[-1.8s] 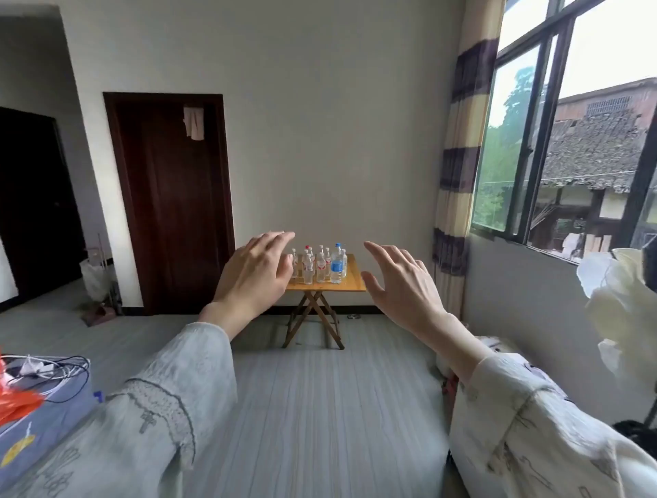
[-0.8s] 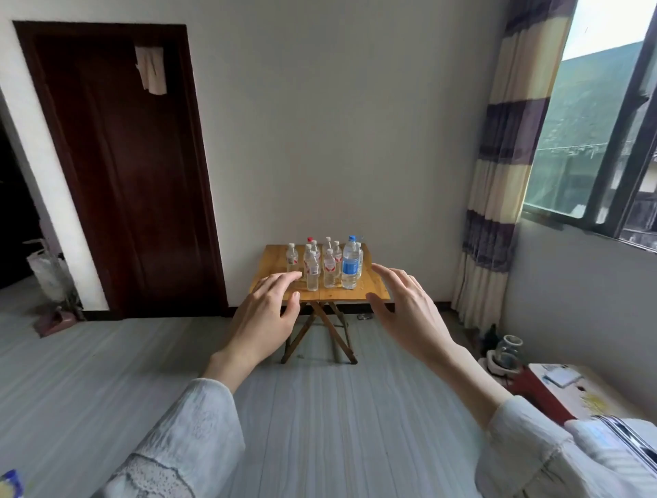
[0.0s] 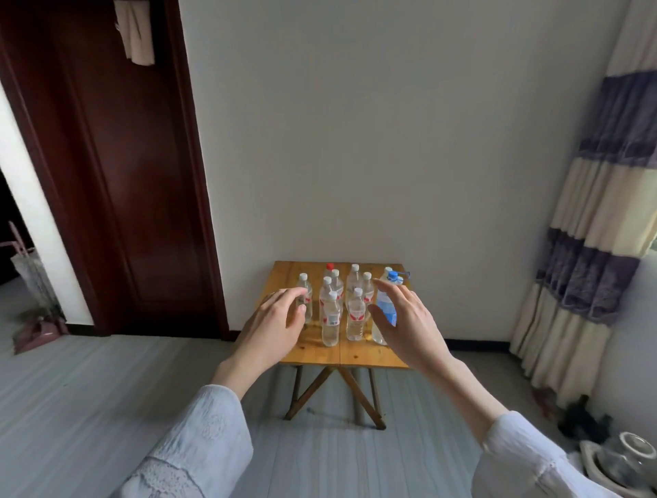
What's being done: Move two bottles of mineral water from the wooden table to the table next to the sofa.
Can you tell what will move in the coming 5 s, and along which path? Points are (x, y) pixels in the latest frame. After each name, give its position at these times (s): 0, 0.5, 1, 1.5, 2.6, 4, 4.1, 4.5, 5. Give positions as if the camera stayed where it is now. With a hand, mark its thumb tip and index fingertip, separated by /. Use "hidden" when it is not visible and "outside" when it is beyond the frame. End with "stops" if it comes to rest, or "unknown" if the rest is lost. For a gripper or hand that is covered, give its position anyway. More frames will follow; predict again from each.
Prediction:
white-capped water bottle: (331, 320) (331, 320) (331, 320) (331, 319) (376, 334) hidden hidden hidden hidden
white-capped water bottle: (356, 315) (356, 315) (356, 315) (356, 315) (402, 361) hidden hidden hidden hidden
left hand: (303, 302)/(310, 284) (318, 271)/(321, 265) (331, 298)/(327, 288) (339, 301)/(333, 296) (388, 305)/(391, 307) unknown
right hand: (369, 301)/(374, 273) (353, 275)/(358, 262) (360, 293)/(364, 286) (355, 294)/(361, 291) (406, 332)/(414, 333) unknown

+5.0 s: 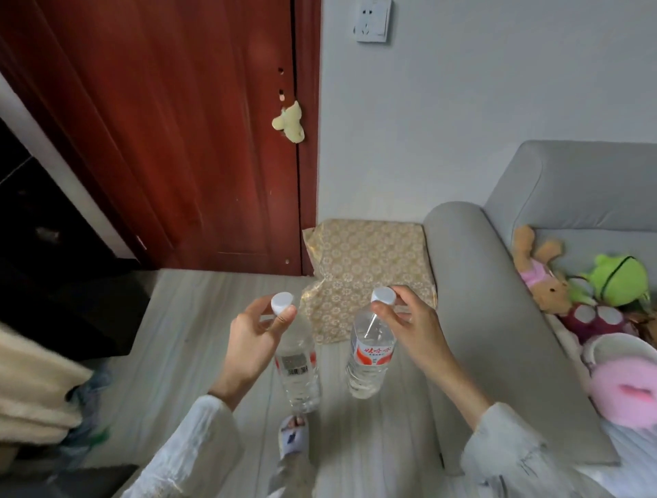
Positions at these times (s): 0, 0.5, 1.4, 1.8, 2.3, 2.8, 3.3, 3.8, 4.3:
white-capped water bottle: (296, 356) (317, 219) (335, 201) (338, 198) (335, 200) (335, 200) hidden hidden hidden
white-capped water bottle: (373, 345) (362, 217) (353, 201) (351, 198) (350, 200) (350, 200) hidden hidden hidden
left hand: (295, 305)/(291, 299) (320, 184)/(316, 184) (338, 188)/(333, 187) (340, 187)/(338, 184) (341, 184)/(331, 178) (287, 212)/(285, 213) (261, 429)/(253, 422) unknown
right hand: (371, 304)/(374, 295) (362, 190)/(369, 186) (351, 190)/(355, 187) (349, 186)/(353, 184) (351, 182)/(356, 178) (316, 182)/(313, 189) (255, 341)/(259, 345) unknown

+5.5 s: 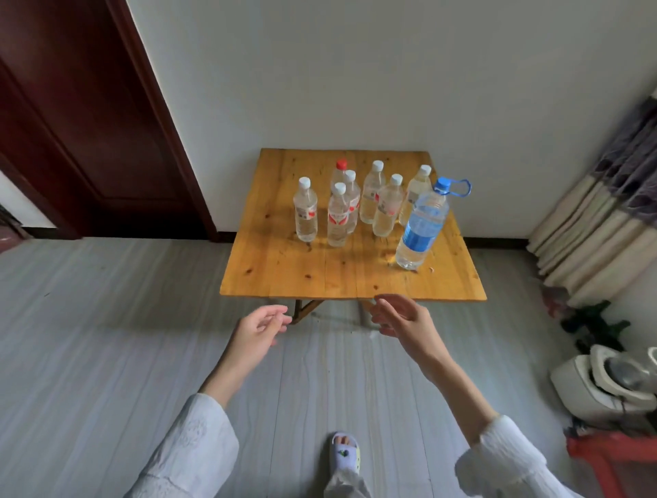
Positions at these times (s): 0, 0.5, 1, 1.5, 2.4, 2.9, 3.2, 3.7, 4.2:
white-capped water bottle: (305, 211) (305, 211) (307, 209) (312, 220) outside hidden hidden hidden hidden
white-capped water bottle: (338, 216) (338, 216) (339, 216) (345, 226) outside hidden hidden hidden hidden
left hand: (280, 313)/(289, 306) (297, 214)/(302, 212) (308, 192)/(305, 180) (315, 203)/(316, 195) outside unknown
right hand: (379, 299)/(372, 298) (360, 203)/(358, 206) (336, 192)/(348, 186) (347, 201)/(358, 197) outside unknown

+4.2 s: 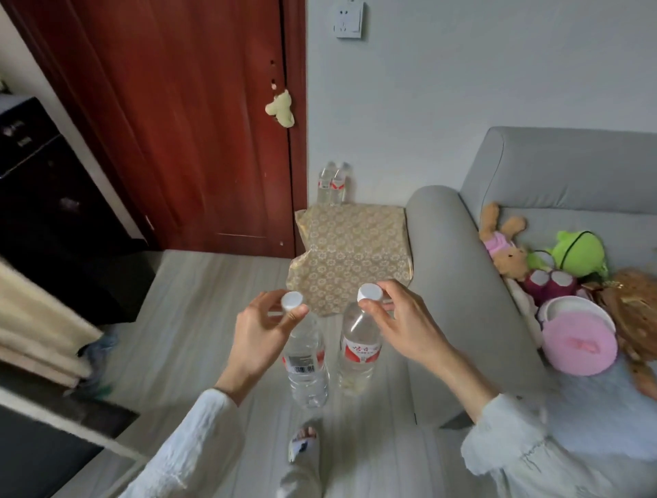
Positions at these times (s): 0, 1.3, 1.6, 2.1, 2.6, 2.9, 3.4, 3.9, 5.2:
white-capped water bottle: (304, 353) (351, 170) (352, 175) (353, 175) (351, 179) (349, 181) (349, 181) hidden hidden
white-capped water bottle: (361, 342) (380, 174) (375, 179) (364, 178) (362, 183) (362, 184) (362, 184) hidden hidden
left hand: (305, 303)/(299, 296) (354, 155)/(350, 153) (356, 163)/(351, 161) (356, 164)/(352, 162) (353, 167)/(350, 165) (355, 160)/(351, 158) (333, 156)/(330, 157) (290, 294)/(285, 290) unknown
right hand: (359, 301)/(367, 291) (380, 154)/(383, 155) (376, 162)/(381, 163) (367, 162)/(370, 162) (363, 167)/(366, 167) (366, 151)/(367, 152) (349, 141)/(344, 147) (289, 259)/(283, 267) unknown

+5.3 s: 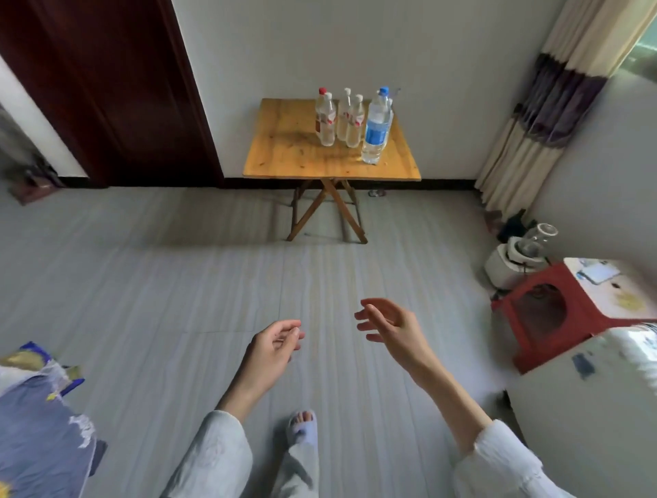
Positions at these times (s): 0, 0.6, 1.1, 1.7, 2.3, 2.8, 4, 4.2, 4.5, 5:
red-capped water bottle: (320, 109) (320, 109) (320, 109) (320, 109) (323, 110) (332, 117) (531, 429) outside outside hidden
white-capped water bottle: (327, 120) (327, 120) (327, 120) (327, 120) (328, 119) (349, 146) outside outside outside hidden
left hand: (295, 330)/(303, 324) (291, 174)/(297, 173) (307, 111)/(311, 110) (310, 97)/(312, 95) (324, 97)/(326, 96) (339, 90)/(342, 101) (605, 442)/(618, 441) outside unknown
right hand: (366, 306)/(357, 304) (337, 156)/(333, 158) (340, 99)/(338, 103) (326, 98)/(333, 98) (324, 100)/(331, 101) (349, 122)/(356, 125) outside outside unknown

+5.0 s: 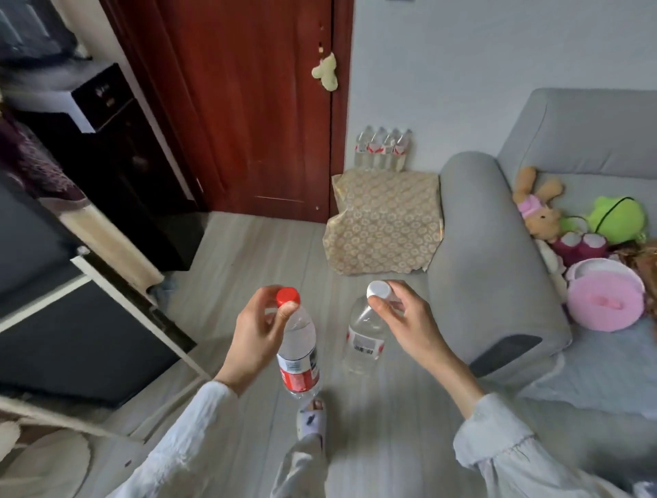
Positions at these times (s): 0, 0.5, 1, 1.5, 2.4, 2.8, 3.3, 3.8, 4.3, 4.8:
red-capped water bottle: (297, 346) (360, 199) (398, 160) (413, 147) (412, 153) (410, 156) (410, 156) (410, 156) hidden hidden
white-capped water bottle: (368, 331) (400, 189) (432, 157) (441, 146) (424, 154) (424, 154) (424, 154) (424, 154) hidden hidden
left hand: (295, 299)/(292, 293) (367, 155)/(363, 153) (413, 114)/(403, 123) (422, 115)/(415, 115) (419, 134)/(414, 132) (421, 132)/(415, 130) (403, 123)/(396, 123) (351, 153)/(349, 149) (340, 397)/(331, 382) outside
right hand: (368, 298)/(368, 291) (407, 157)/(408, 155) (437, 125)/(437, 124) (444, 121)/(446, 123) (429, 134)/(429, 132) (428, 132)/(431, 131) (426, 120)/(423, 126) (365, 134)/(356, 138) (321, 329)/(313, 344) outside

